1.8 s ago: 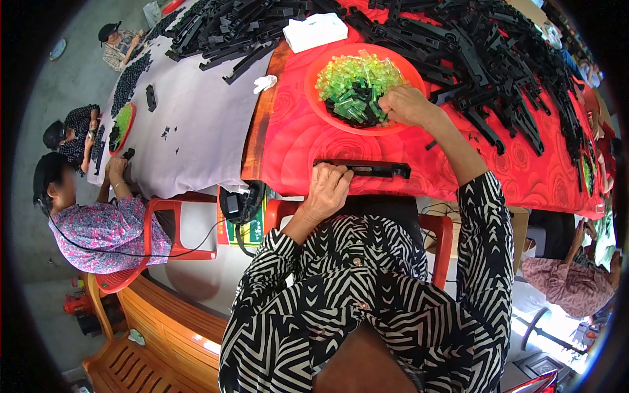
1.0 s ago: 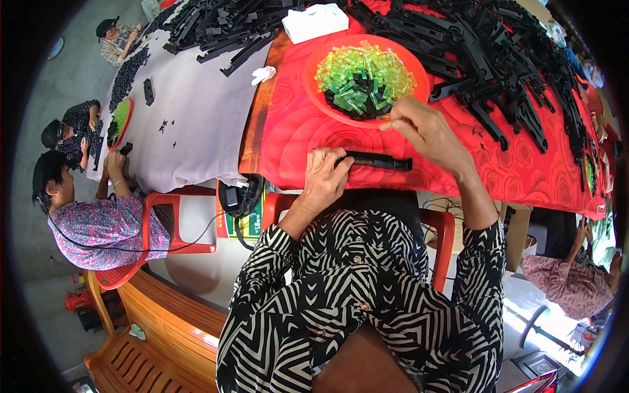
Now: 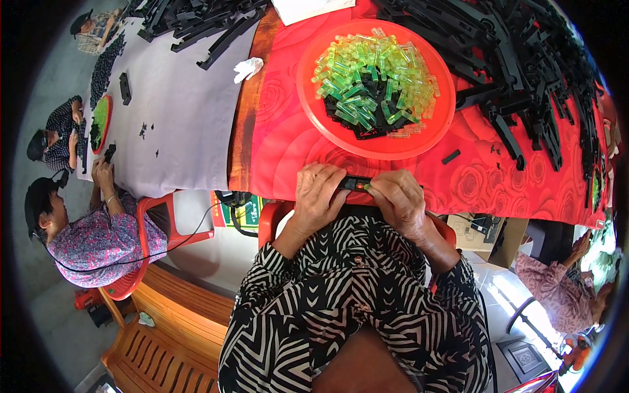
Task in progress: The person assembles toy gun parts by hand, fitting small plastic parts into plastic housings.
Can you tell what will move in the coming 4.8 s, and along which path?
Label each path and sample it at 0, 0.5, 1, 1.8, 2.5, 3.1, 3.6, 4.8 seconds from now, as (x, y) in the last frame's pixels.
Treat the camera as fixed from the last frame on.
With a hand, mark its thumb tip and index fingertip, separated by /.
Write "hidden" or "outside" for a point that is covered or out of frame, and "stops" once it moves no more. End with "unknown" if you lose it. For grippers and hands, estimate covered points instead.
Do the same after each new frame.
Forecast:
long black plastic housing: (362, 185) (362, 185) (360, 185) (358, 188) (358, 189) (362, 192) (363, 193) (358, 211)
small translucent green tube: (362, 186) hidden hidden (374, 191) (364, 193) hidden hidden (379, 207)
left hand: (346, 189)/(343, 170) (348, 189)/(345, 171) (346, 191)/(344, 171) (344, 193)/(342, 173) (343, 195)/(341, 175) (356, 203)/(353, 190) (357, 198)/(355, 195) (360, 217)/(355, 197)
right hand: (375, 191)/(377, 184) (371, 197)/(365, 191) (372, 197)/(365, 190) (388, 195)/(389, 189) (380, 199)/(376, 188) (366, 206)/(360, 193) (367, 213)/(361, 195) (390, 206)/(391, 200)

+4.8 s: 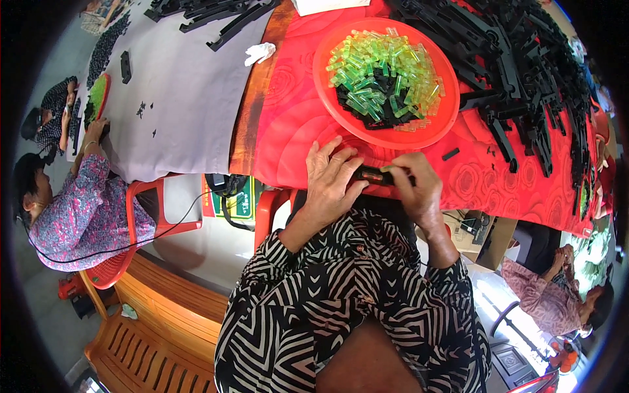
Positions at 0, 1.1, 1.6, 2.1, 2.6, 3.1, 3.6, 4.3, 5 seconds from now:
long black plastic housing: (364, 174) (376, 189) (375, 201) (371, 204) (371, 207) (370, 203) (369, 208) (394, 216) (366, 223)
small black plastic strip: (450, 154) (450, 154) (450, 154) (450, 154) (442, 152) (441, 156) (404, 165) (415, 164) (421, 169)
left hand: (363, 183)/(361, 161) (380, 197)/(378, 192) (366, 209)/(375, 203) (364, 212)/(369, 207) (354, 211)/(360, 191) (352, 208)/(359, 193) (350, 208)/(359, 200) (362, 237)/(348, 213) (356, 222)/(357, 220)
right hand: (394, 170)/(396, 163) (387, 203)/(386, 194) (433, 166)/(437, 159) (484, 177)/(485, 170) (448, 177)/(460, 171) (448, 182)/(455, 177) (422, 211)/(427, 211) (438, 218)/(442, 220) (442, 240)/(442, 235)

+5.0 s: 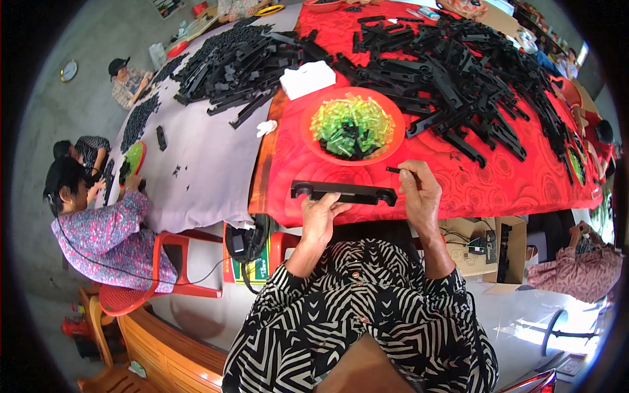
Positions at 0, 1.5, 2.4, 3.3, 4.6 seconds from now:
long black plastic housing: (344, 193) (346, 189) (351, 190) (344, 188) (330, 189)
small black plastic strip: (394, 170) (365, 193) (359, 194) (348, 193) hidden
left hand: (335, 192)/(336, 191) (329, 193)/(339, 188) (350, 202)/(347, 190) (343, 201)/(337, 186) (320, 193)/(319, 188)
right hand: (402, 174)/(400, 169) (374, 200)/(374, 192) (369, 199)/(370, 191) (361, 199)/(358, 191) (368, 184)/(374, 168)

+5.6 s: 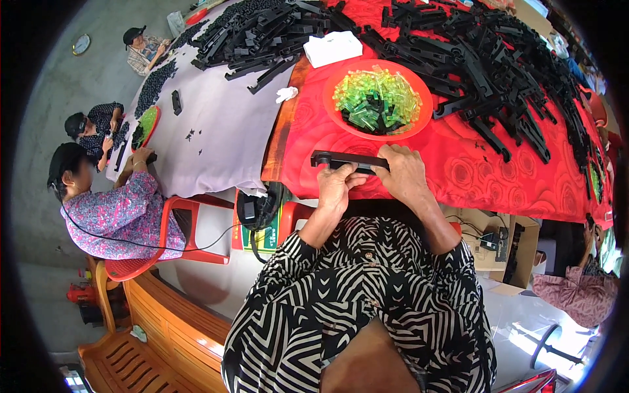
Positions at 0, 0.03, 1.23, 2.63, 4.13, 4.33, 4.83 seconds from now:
long black plastic housing: (364, 161) (362, 161) (350, 159) (339, 146) (325, 149) (321, 147) (311, 141)
left hand: (352, 162)/(354, 164) (350, 161)/(354, 163) (338, 159)/(339, 159) (325, 147)/(325, 153) (316, 152)/(314, 148) (312, 150)/(310, 146) (303, 144)/(302, 140)
right hand: (377, 169)/(384, 159) (376, 168)/(383, 159) (363, 166)/(368, 159) (347, 153)/(355, 147) (335, 154)/(343, 146) (332, 152)/(339, 143) (319, 146)/(328, 137)

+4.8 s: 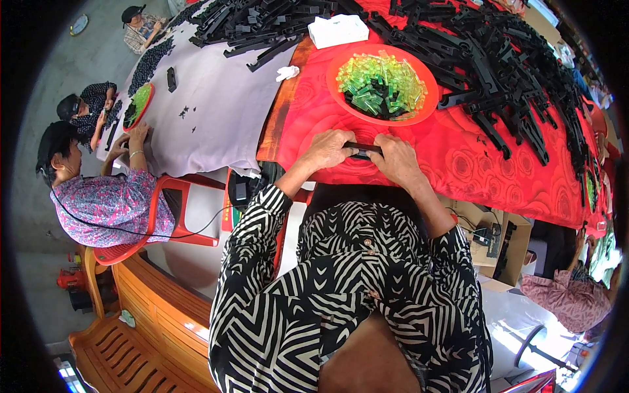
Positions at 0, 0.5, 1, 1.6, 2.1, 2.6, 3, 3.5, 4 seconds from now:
long black plastic housing: (363, 148) (361, 147) (356, 146) (347, 141) (342, 139) (341, 138) (341, 137) (329, 130) (319, 122)
left hand: (354, 151)/(352, 146) (352, 150)/(348, 146) (342, 149)/(340, 145) (332, 145)/(333, 139) (327, 142)/(327, 137) (327, 142)/(327, 134) (327, 141)/(326, 134) (317, 134)/(314, 126) (302, 130)/(303, 122)
right hand: (372, 156)/(381, 147) (367, 154)/(377, 146) (357, 152)/(366, 142) (349, 148)/(358, 139) (345, 142)/(354, 136) (344, 141)/(353, 137) (342, 141)/(351, 134) (332, 135)/(339, 124) (316, 127)/(330, 120)

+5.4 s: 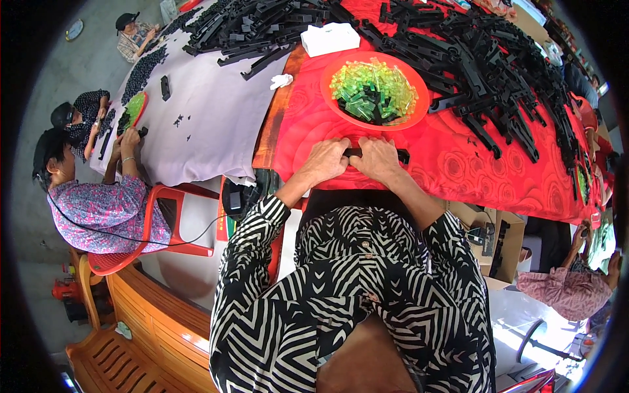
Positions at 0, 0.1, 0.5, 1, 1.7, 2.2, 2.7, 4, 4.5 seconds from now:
left hand: (341, 158)/(344, 150) (341, 158)/(343, 150) (337, 155)/(342, 147) (336, 156)/(341, 148) (335, 161)/(341, 155) (344, 163)/(341, 157) (355, 162)/(347, 155) (353, 163)/(347, 158) (350, 163)/(344, 157)
right hand: (354, 157)/(364, 148) (354, 157)/(362, 149) (351, 157)/(360, 151) (348, 157)/(360, 148) (362, 162)/(368, 154) (364, 162)/(367, 155) stops

